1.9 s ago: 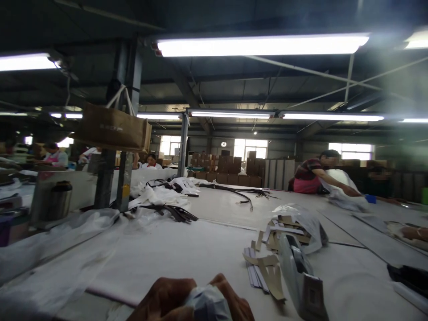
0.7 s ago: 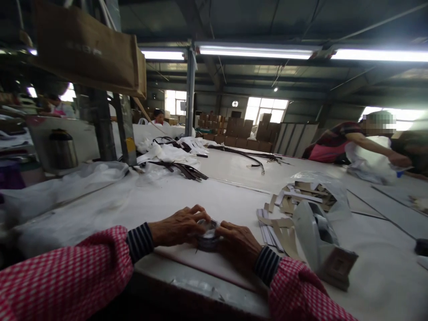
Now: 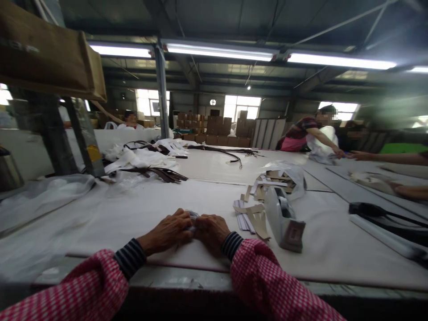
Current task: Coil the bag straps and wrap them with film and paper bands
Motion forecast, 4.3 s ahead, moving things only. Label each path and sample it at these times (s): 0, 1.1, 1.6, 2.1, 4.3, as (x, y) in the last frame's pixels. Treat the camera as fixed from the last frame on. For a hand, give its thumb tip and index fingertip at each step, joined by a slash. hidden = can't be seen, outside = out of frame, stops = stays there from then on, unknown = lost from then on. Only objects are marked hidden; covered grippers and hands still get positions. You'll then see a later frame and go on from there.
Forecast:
coiled strap in white film: (193, 223) (193, 229) (200, 227) (200, 219) (207, 227)
left hand: (193, 233)/(192, 232) (192, 238)/(193, 237) (199, 214)/(201, 226) (197, 210)/(201, 214) (216, 208)/(207, 219)
right hand: (194, 234)/(194, 228) (257, 229)/(255, 227) unknown

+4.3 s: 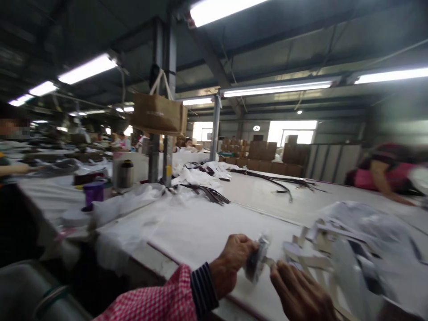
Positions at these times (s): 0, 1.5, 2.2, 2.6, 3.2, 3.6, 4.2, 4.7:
coiled strap in white film: (256, 259) (256, 268) (253, 255) (255, 263) (254, 256) (254, 260) (267, 247) (270, 247)
paper band: hidden (260, 264) (257, 271) (257, 272) (256, 269) (254, 271) (267, 253) (271, 253)
left hand: (266, 240)/(256, 250) (257, 255)/(258, 253) (257, 266)/(256, 262) (258, 268)/(264, 268) (256, 270)/(258, 272) (254, 277)/(256, 270) (264, 257)/(263, 255) (268, 257)/(268, 253)

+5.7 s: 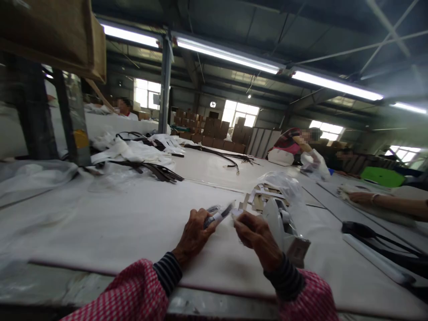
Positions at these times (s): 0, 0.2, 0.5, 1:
right hand: (235, 223)/(242, 234) (218, 214)/(225, 224) (217, 214)/(225, 225) (214, 210)/(222, 222)

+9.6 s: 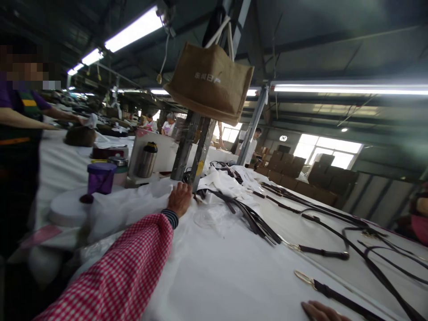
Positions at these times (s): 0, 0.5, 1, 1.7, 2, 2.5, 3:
white film sleeve: hidden hidden hidden (206, 202) (204, 202) (206, 198) (213, 196)
left hand: (191, 198)/(191, 194) (193, 198)/(194, 195) (199, 210)/(201, 210) (197, 208)/(202, 203) (198, 207)/(201, 202) (198, 203)/(200, 200) (200, 204)/(201, 197)

